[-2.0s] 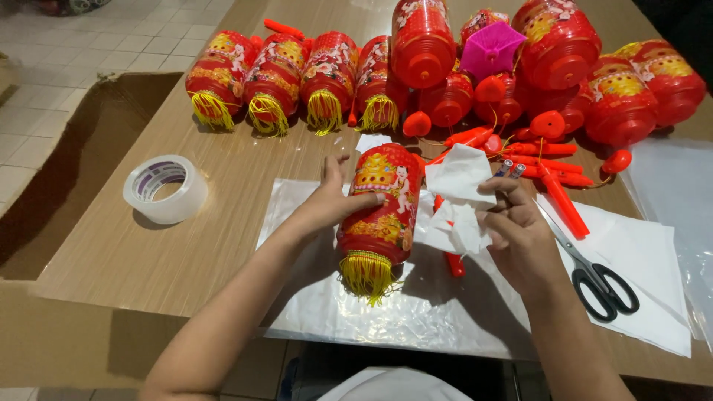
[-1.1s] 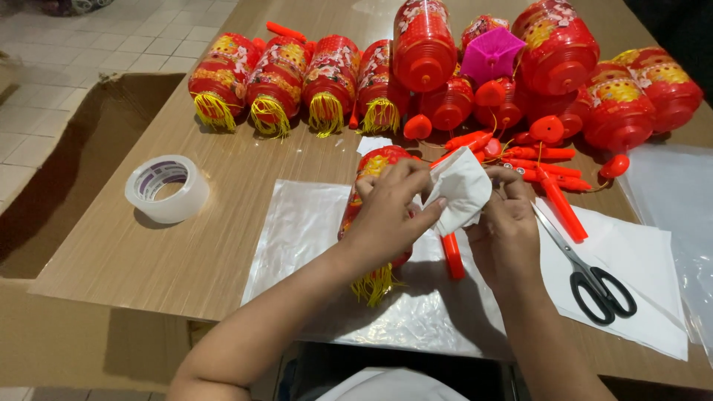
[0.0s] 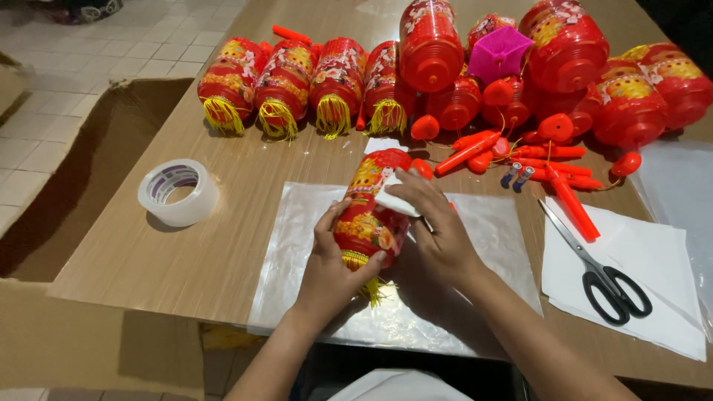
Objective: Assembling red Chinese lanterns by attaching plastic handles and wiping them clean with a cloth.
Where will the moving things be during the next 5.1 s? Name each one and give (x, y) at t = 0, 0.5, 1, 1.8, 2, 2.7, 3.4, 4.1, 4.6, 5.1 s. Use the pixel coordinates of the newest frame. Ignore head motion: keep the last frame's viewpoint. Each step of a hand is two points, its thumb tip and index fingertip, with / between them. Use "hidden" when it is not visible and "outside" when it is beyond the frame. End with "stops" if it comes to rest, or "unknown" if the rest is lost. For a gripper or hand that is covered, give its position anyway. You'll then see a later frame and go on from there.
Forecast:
red lantern with yellow tassel and handle: (373, 209) (356, 202) (365, 227) (377, 209) (387, 222) (385, 218) (388, 202) (373, 211) (382, 217) (387, 214)
white wiping cloth: (397, 194) (369, 191) (398, 172) (402, 171) (384, 206) (415, 174) (387, 218) (411, 170) (394, 202) (378, 227)
left hand: (384, 255)/(341, 207) (370, 259)/(323, 202) (374, 253)/(338, 209) (395, 258)/(359, 203) (390, 251)/(359, 211) (373, 229)/(348, 203) (387, 265)/(351, 198) (372, 242)/(336, 204) (361, 239)/(348, 212) (359, 219)/(353, 203)
right hand: (415, 210)/(389, 188) (376, 220)/(357, 192) (394, 204)/(377, 181) (405, 204)/(387, 177) (390, 232)/(370, 208) (414, 207)/(396, 182) (393, 253)/(373, 222) (410, 203)/(394, 179) (396, 238)/(378, 204) (381, 262)/(362, 227)

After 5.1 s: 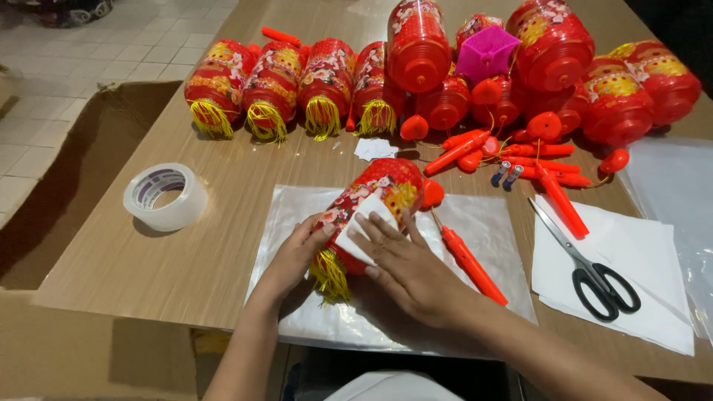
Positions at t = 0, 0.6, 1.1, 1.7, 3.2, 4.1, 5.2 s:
red lantern with yellow tassel and handle: (371, 214) (359, 205) (355, 216) (355, 216) (367, 202) (369, 201) (364, 212)
white wiping cloth: (365, 227) (379, 185) (391, 177) (385, 190) (408, 161) (412, 165) (403, 166)
left hand: (346, 219)/(341, 203) (353, 243)/(330, 207) (355, 246)/(320, 215) (347, 229)/(329, 210) (377, 249)/(334, 198) (365, 227)/(333, 206) (356, 236)/(339, 194)
right hand: (369, 263)/(349, 227) (375, 226)/(361, 189) (386, 217)/(373, 183) (374, 243)/(368, 196) (402, 192)/(391, 160) (406, 196)/(398, 163) (394, 200)/(382, 168)

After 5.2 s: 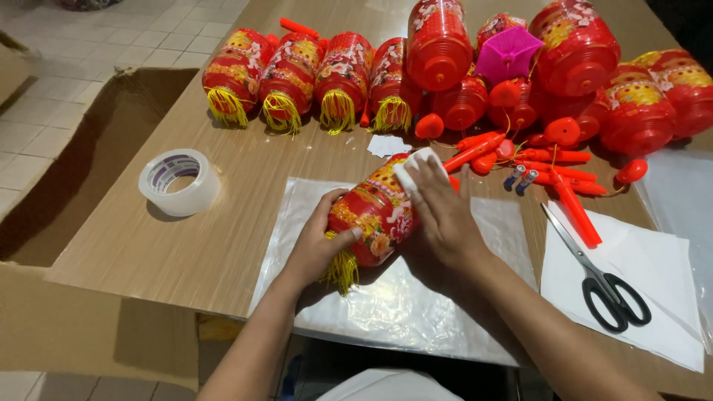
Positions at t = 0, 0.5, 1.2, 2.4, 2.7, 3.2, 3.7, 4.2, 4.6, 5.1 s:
red lantern with yellow tassel and handle: (375, 212) (390, 194) (377, 197) (384, 203) (379, 205) (385, 219) (389, 214) (384, 224) (400, 223) (397, 214)
white wiping cloth: (418, 168) (399, 190) (406, 181) (390, 194) (417, 169) (420, 171) (398, 193) (397, 195) (443, 181) (457, 203)
left hand: (367, 235)/(352, 192) (361, 232)/(364, 196) (379, 246)/(342, 186) (374, 239)/(361, 188) (384, 253)/(356, 189) (376, 253)/(358, 199) (388, 267)/(368, 196) (379, 260)/(362, 198) (388, 281)/(380, 208) (383, 260)/(368, 197)
right hand: (407, 201)/(396, 169) (396, 226)/(382, 192) (401, 218)/(391, 181) (390, 228)/(374, 194) (412, 199)/(404, 167) (419, 198)/(408, 171) (398, 223)/(384, 194) (393, 225)/(380, 197) (450, 190)/(439, 173) (465, 213)/(453, 197)

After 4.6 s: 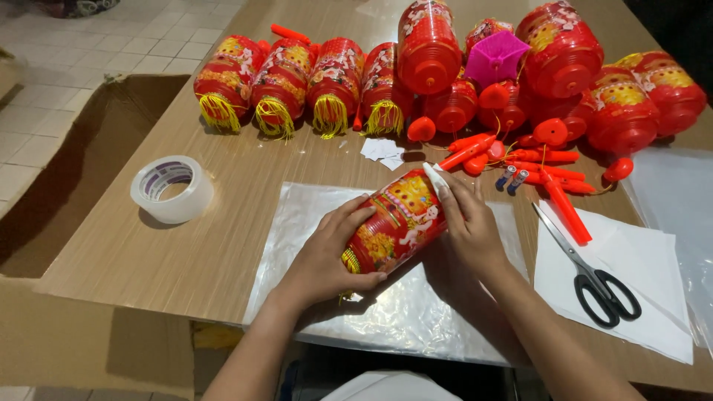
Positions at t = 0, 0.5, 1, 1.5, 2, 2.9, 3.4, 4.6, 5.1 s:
red lantern with yellow tassel and handle: (394, 223) (391, 214) (363, 204) (363, 207) (378, 198) (386, 214) (388, 219) (400, 215) (391, 204)
white wiping cloth: (436, 180) (450, 202) (467, 189) (429, 191) (459, 170) (421, 210) (436, 197) (476, 210) (447, 196)
left hand: (383, 281)/(374, 209) (377, 260)/(361, 198) (383, 251)/(394, 178) (374, 251)/(391, 184) (387, 237)/(379, 156) (403, 244)/(388, 168) (402, 268)/(389, 178) (411, 263)/(390, 176) (408, 238)/(378, 161)
right hand: (442, 189)/(431, 173) (457, 211)/(446, 197) (477, 192)/(463, 183) (437, 180)/(429, 178) (476, 172)/(468, 163) (444, 225)/(428, 203) (448, 228)/(436, 211) (473, 207)/(466, 193) (453, 217)/(446, 202)

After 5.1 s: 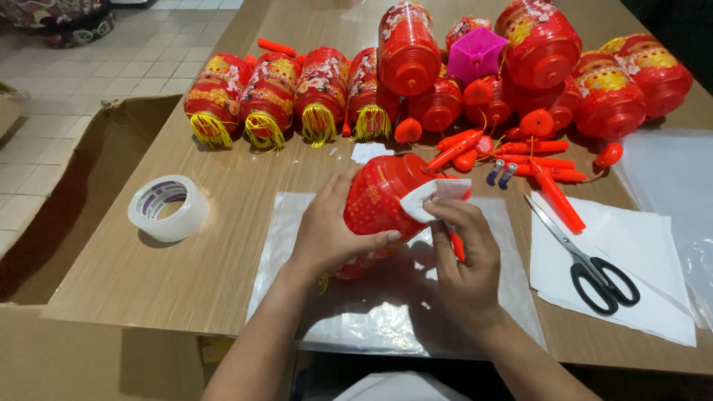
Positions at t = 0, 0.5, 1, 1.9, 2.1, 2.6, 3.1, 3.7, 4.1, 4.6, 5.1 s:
red lantern with yellow tassel and handle: (379, 209) (377, 221) (377, 219) (386, 222) (387, 222) (385, 223) (325, 204) (313, 204) (305, 202) (307, 199) (306, 195)
white wiping cloth: (430, 198) (440, 194) (463, 197) (453, 181) (473, 174) (454, 196) (469, 209) (446, 237) (436, 225) (406, 228) (403, 224)
left hand: (397, 242)/(363, 168) (384, 256)/(365, 175) (381, 257)/(361, 174) (392, 272)/(372, 178) (394, 271)/(375, 179) (392, 269)/(371, 176) (334, 247)/(334, 174) (334, 262)/(336, 195) (376, 250)/(394, 217) (388, 244)/(397, 213) (382, 234)/(401, 196)
right hand: (438, 218)/(429, 203) (447, 206)/(436, 193) (475, 221)/(463, 203) (465, 197)/(440, 194) (485, 190)/(458, 191) (475, 209)/(451, 204) (486, 209)/(481, 197) (456, 230)/(450, 219) (445, 220)/(439, 210) (409, 241)/(397, 230) (411, 239)/(396, 230)

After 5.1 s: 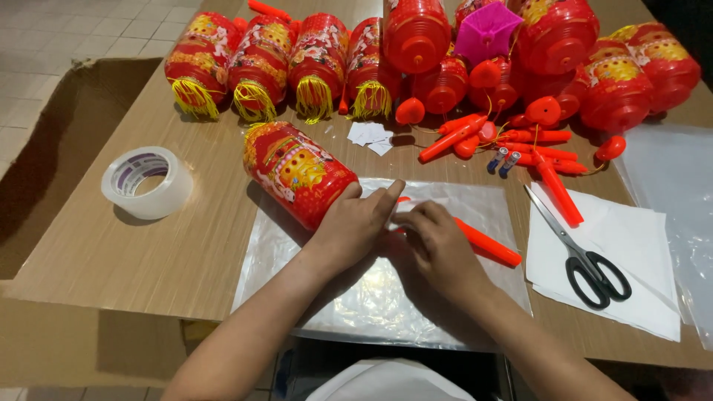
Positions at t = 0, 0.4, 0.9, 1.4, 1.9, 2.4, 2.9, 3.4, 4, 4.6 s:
red lantern with yellow tassel and handle: (300, 176) (296, 175) (289, 172) (313, 164) (328, 170) (337, 169) (321, 159) (321, 165) (336, 166) (328, 166)
white wiping cloth: (402, 212) (401, 211) (444, 208) (423, 190) (430, 209) (426, 223) (486, 210) (473, 218) (419, 229) (455, 231)
left hand: (379, 220)/(402, 182) (378, 218)/(397, 182) (400, 208)/(391, 187) (399, 203)/(405, 180) (412, 209)/(414, 187) (422, 222)/(415, 201) (369, 260)/(385, 233) (403, 256)/(399, 235) (407, 234)/(406, 238) (413, 210)/(402, 233)
right hand: (410, 227)/(394, 217) (413, 228)/(399, 212) (453, 212)/(445, 197) (422, 208)/(420, 193) (425, 220)/(431, 208) (433, 220)/(438, 205) (499, 215)/(512, 202) (490, 227)/(501, 214) (439, 246)/(427, 231) (474, 248)/(464, 240)

